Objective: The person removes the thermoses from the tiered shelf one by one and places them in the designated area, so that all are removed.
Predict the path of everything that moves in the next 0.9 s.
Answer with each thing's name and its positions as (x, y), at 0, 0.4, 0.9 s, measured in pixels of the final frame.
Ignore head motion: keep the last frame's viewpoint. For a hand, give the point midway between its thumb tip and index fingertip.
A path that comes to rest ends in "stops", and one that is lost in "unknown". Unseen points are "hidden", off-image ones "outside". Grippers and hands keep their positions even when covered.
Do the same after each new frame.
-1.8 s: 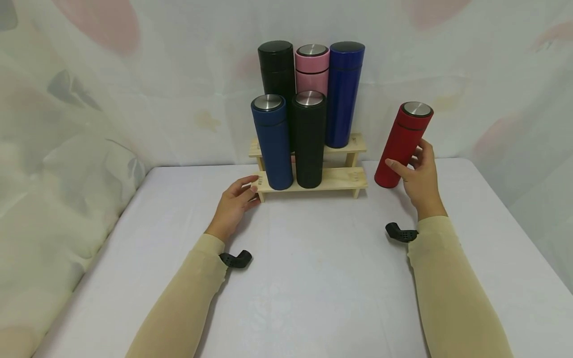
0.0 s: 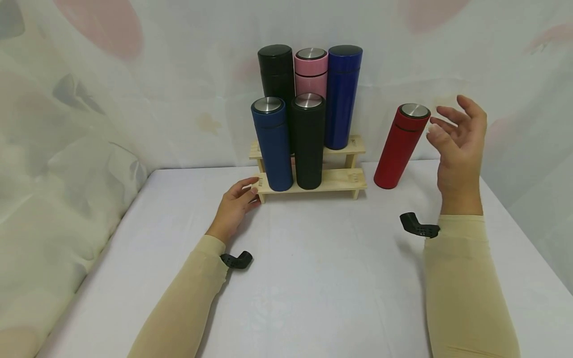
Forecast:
right hand: (443, 111) (446, 100) (410, 106)

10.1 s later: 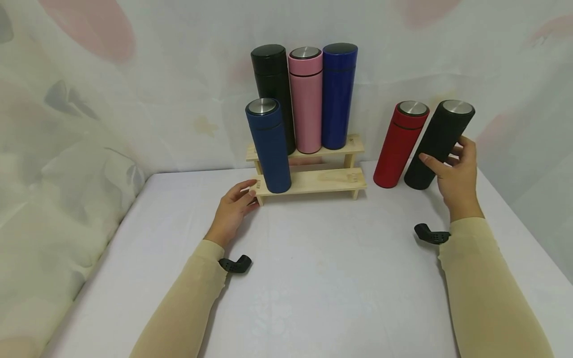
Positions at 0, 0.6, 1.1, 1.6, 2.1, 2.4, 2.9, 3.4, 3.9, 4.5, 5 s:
right hand: (435, 141) (451, 130) (483, 113) (501, 98) (476, 95) (431, 106) (388, 121) (344, 137) (303, 142) (276, 150) (268, 149)

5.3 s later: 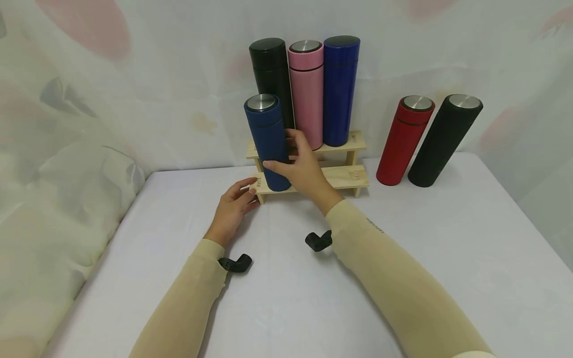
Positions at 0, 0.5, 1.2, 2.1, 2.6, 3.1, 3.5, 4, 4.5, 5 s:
matte blue thermos with steel top: (269, 142) (268, 144) (269, 153) (313, 155) (357, 145) (395, 130) (411, 130) (412, 144) (412, 157) (415, 159)
right hand: (267, 146) (266, 146) (267, 156) (309, 162) (351, 151) (386, 135) (402, 135) (406, 147) (406, 158) (409, 159)

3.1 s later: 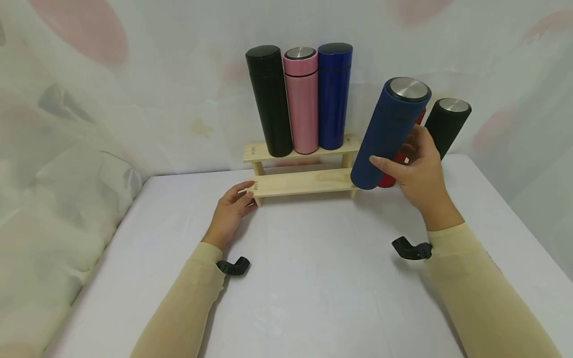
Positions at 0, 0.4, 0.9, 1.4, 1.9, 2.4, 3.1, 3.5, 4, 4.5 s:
matte blue thermos with steel top: (388, 133) (403, 133) (405, 146) (405, 159) (408, 161) stops
right hand: (379, 138) (395, 138) (399, 150) (399, 160) (402, 161) (399, 160) (400, 161) (401, 160) (403, 158) (414, 152)

